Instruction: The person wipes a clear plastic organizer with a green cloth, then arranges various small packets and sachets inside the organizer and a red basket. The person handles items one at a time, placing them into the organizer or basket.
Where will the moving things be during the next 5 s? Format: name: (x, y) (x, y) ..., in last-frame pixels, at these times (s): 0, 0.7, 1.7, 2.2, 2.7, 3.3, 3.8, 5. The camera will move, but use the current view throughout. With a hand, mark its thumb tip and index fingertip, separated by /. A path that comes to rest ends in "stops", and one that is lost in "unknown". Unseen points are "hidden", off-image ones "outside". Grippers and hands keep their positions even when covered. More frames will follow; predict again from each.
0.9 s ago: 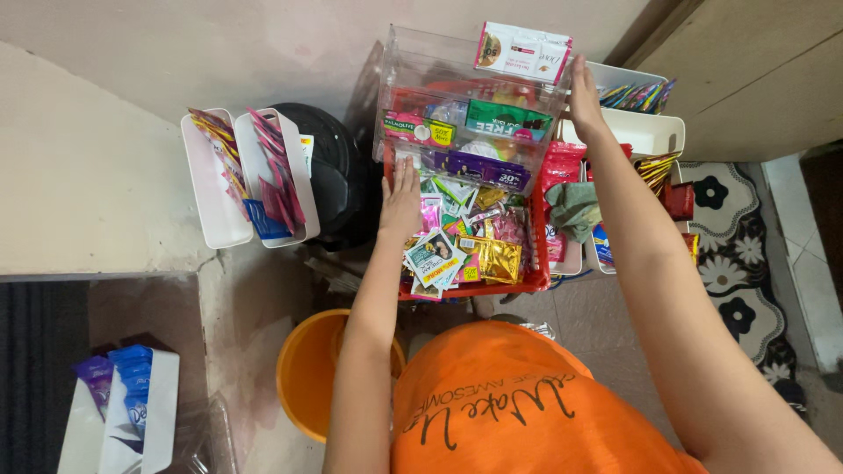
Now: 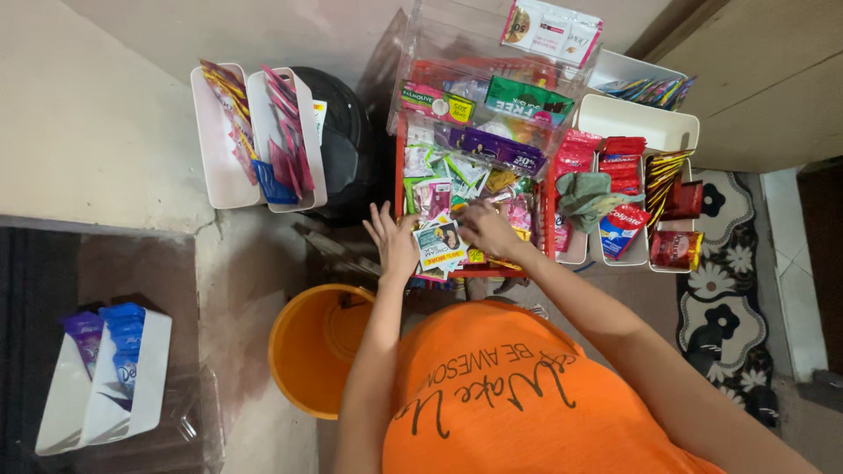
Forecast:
gold foil sachet strip: (502, 257) (502, 257) (499, 212) (497, 183) (502, 202) (501, 210) stops
white and yellow sachet with a woman's picture: (439, 245) (446, 240) (443, 223) (436, 207) (429, 190) (438, 180) stops
small pink and silver sachet: hidden hidden hidden hidden hidden (479, 225) (526, 171) (433, 211)
left hand: (410, 237)/(417, 218) (424, 212)/(431, 180) (440, 232)/(440, 202) (434, 239)/(438, 192) (453, 242)/(446, 189) (455, 250)/(458, 217) (464, 233)/(459, 228) (424, 205)/(438, 196)
right hand: (458, 231)/(460, 215) (521, 213)/(515, 209) (487, 258)/(487, 206) (500, 195)/(498, 178) (499, 246)/(496, 218) (500, 234)/(501, 228) (531, 190)/(529, 166) (440, 197)/(438, 190)

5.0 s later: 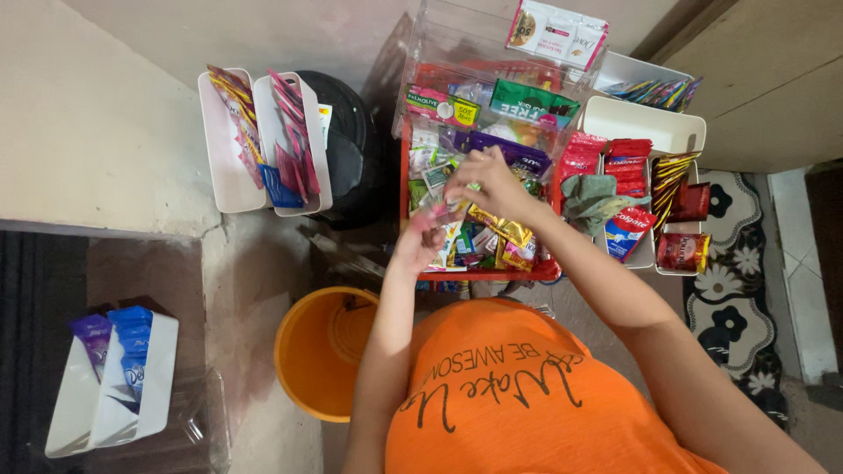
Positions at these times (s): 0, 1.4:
left hand: (432, 208)/(445, 199) (457, 235)/(455, 225)
right hand: (450, 199)/(447, 192) (464, 241)/(476, 219)

